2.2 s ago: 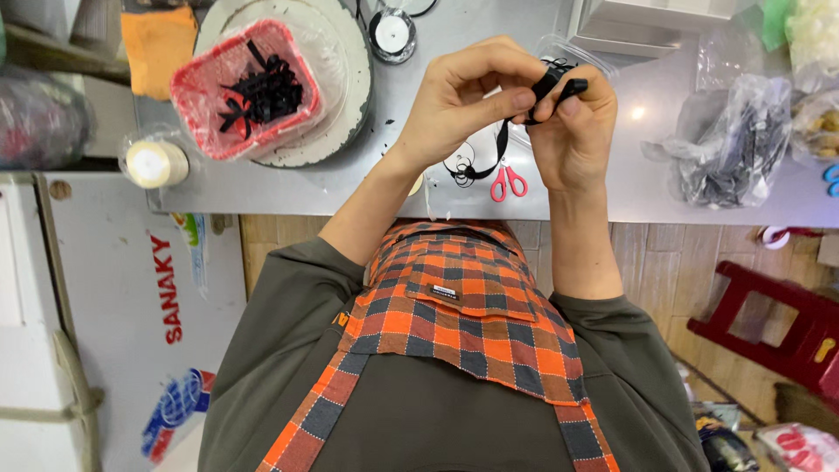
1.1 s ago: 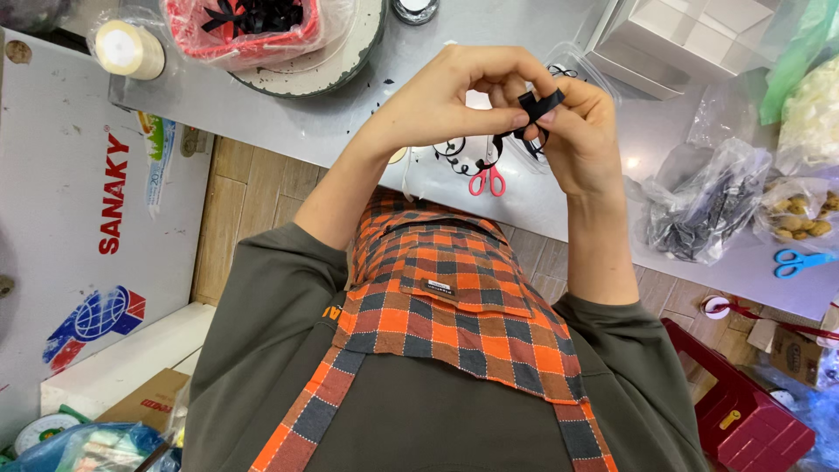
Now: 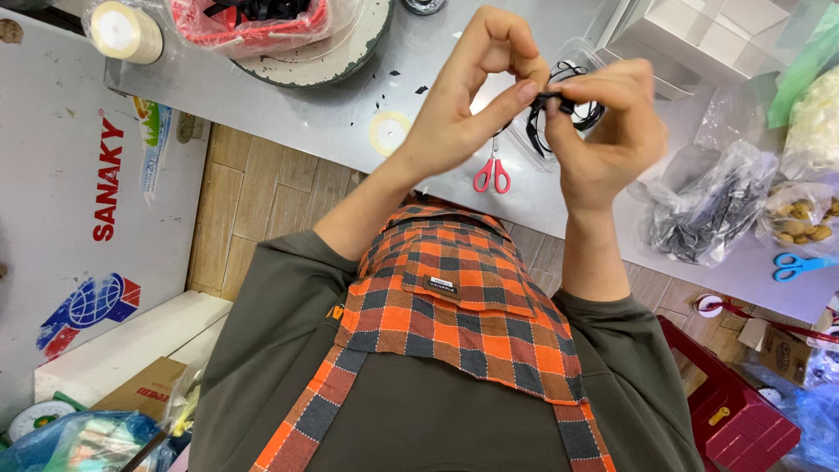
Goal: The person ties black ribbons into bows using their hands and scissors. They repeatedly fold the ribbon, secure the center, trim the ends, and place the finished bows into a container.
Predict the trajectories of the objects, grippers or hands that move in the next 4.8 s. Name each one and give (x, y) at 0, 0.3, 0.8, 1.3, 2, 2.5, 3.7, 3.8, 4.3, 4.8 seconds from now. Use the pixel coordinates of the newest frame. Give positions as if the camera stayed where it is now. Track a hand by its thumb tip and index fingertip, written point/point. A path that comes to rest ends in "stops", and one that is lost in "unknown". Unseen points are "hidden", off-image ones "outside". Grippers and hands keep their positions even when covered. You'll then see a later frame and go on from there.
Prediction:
black ribbon bow: (551, 101) (557, 91) (554, 103) (565, 89) (541, 94) (547, 110) (560, 109) (555, 113) (553, 123) (551, 115)
left hand: (534, 90)/(521, 61) (540, 97)/(551, 69) (538, 102)/(544, 82) (539, 95)/(527, 59) (539, 116)/(533, 54) (537, 116)/(529, 62) (539, 111)/(551, 87) (534, 103)/(542, 92) (540, 107)/(547, 92) (542, 96)/(542, 77)
right hand: (550, 102)/(569, 92) (561, 91)/(578, 92) (554, 98)/(574, 99) (595, 96)/(606, 98) (553, 101)/(563, 92) (569, 111)/(555, 102) (563, 113)/(582, 119) (550, 114)/(574, 119) (540, 121)/(563, 122) (567, 110)/(578, 100)

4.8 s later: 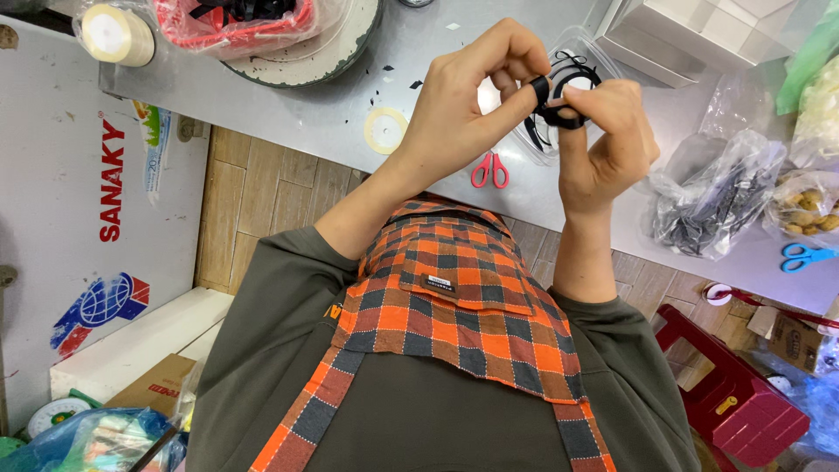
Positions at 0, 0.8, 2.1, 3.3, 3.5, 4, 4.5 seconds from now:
black ribbon bow: (547, 108) (570, 113) (560, 113) (562, 107) (545, 106) (582, 81) (520, 30)
left hand: (538, 88)/(538, 68) (546, 121)/(535, 79) (538, 100)/(523, 103) (536, 96)/(529, 70) (527, 97)/(524, 68) (535, 130)/(543, 82) (511, 86)/(486, 53)
right hand: (564, 101)/(575, 91) (610, 102)/(634, 127) (587, 101)/(620, 128) (587, 95)/(612, 120) (588, 137)/(610, 106) (579, 86)/(590, 83) (526, 141)/(529, 140)

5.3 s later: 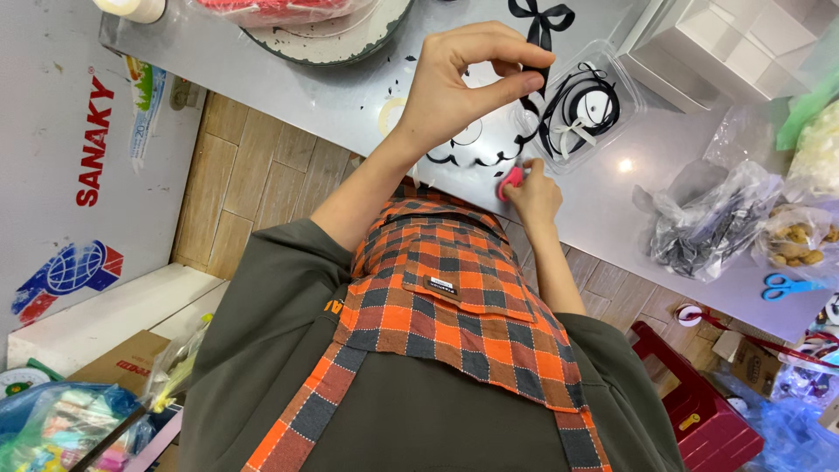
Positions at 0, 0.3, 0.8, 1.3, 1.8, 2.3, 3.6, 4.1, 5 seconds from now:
black ribbon bow: (540, 21) (521, 15) (527, 54) hidden hidden hidden hidden hidden hidden
black ribbon: hidden hidden hidden hidden (449, 73) (543, 109) (566, 100) (541, 117) (583, 105)
red-handled scissors: (515, 176) (542, 177) (532, 154) (513, 158) (495, 158) (516, 170) stops
left hand: (536, 85)/(545, 60) (513, 95)/(530, 47) (503, 127)/(536, 83) unknown
right hand: (511, 186)/(528, 167) (524, 196)/(530, 167) (520, 194)/(520, 154) (507, 189)/(515, 160) (502, 183)/(520, 144) (553, 97)/(543, 96) (611, 113)/(593, 116) (600, 122)/(587, 118) (596, 106)/(587, 104)

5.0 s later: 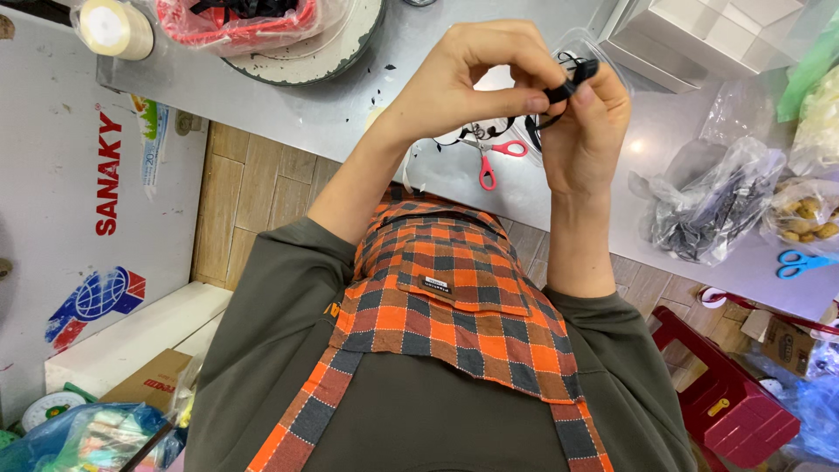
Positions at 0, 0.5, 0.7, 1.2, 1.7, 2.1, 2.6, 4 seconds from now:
black ribbon: (564, 89) (563, 93) (561, 95) (563, 103) (553, 100) (547, 101) (560, 109) (538, 100)
left hand: (543, 109)/(559, 90) (550, 108)/(568, 83) (548, 113)/(568, 83) (542, 115)/(570, 90) (531, 114)/(567, 87) (535, 88)/(535, 64) (533, 125)/(533, 97) (547, 119)/(529, 59)
right hand: (579, 88)/(571, 87) (568, 88)/(561, 86) (563, 96)/(555, 87) (576, 115)/(567, 102) (556, 103)/(553, 92) (575, 98)/(563, 93) (558, 105)/(581, 109) (596, 106)/(605, 101)

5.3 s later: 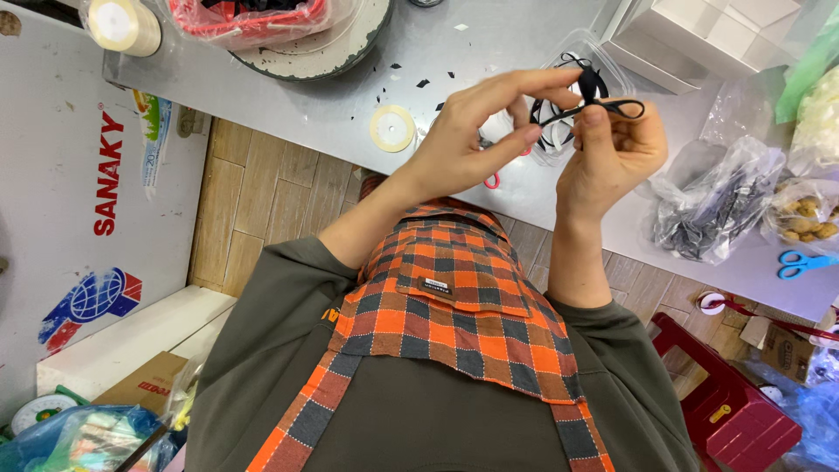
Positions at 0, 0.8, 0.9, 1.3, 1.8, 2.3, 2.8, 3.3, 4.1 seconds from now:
black ribbon: (590, 104) (563, 112) (567, 117) (557, 131) (539, 119) (542, 109) (547, 119) stops
left hand: (537, 136)/(564, 72) (540, 115)/(533, 70) (543, 124)/(539, 81) (534, 113)/(545, 74) (520, 107)/(537, 71) (518, 102)/(533, 85) (531, 106)/(536, 92) (530, 107)/(528, 100) (537, 110)/(529, 99)
right hand: (595, 108)/(601, 115) (591, 110)/(599, 98) (602, 110)/(610, 98) (588, 124)/(597, 109) (559, 115)/(552, 110) (554, 104)/(553, 94) (557, 107)/(559, 87) (562, 113)/(570, 97) (555, 104)/(561, 95)

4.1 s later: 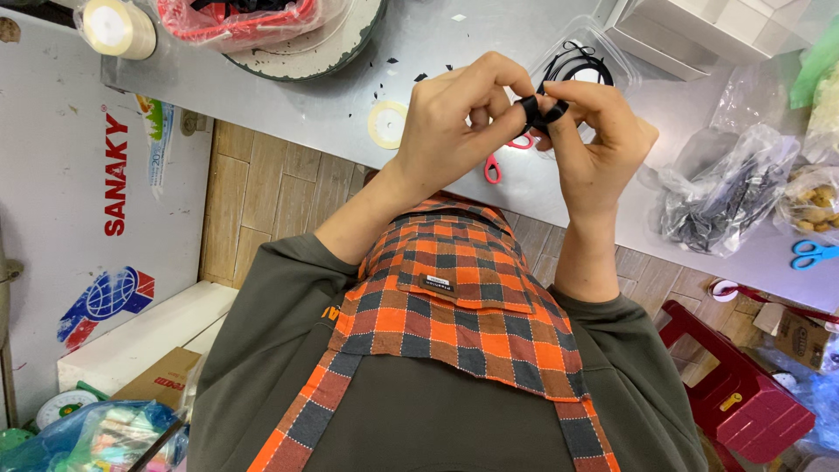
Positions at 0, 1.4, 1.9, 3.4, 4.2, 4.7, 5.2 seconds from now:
black ribbon: (539, 118) (557, 125) (563, 123) (539, 140) (587, 89) (567, 102) (565, 112)
left hand: (529, 103)/(521, 92) (533, 134)/(524, 68) (514, 112)/(522, 68) (516, 117)/(515, 92) (552, 118)/(567, 88) (540, 118)/(538, 111) (542, 130)/(542, 95)
right hand: (550, 95)/(555, 86) (588, 107)/(619, 135) (585, 103)/(621, 139) (551, 141)/(580, 100) (575, 104)/(571, 107) (563, 123)/(573, 118) (583, 108)/(600, 98)

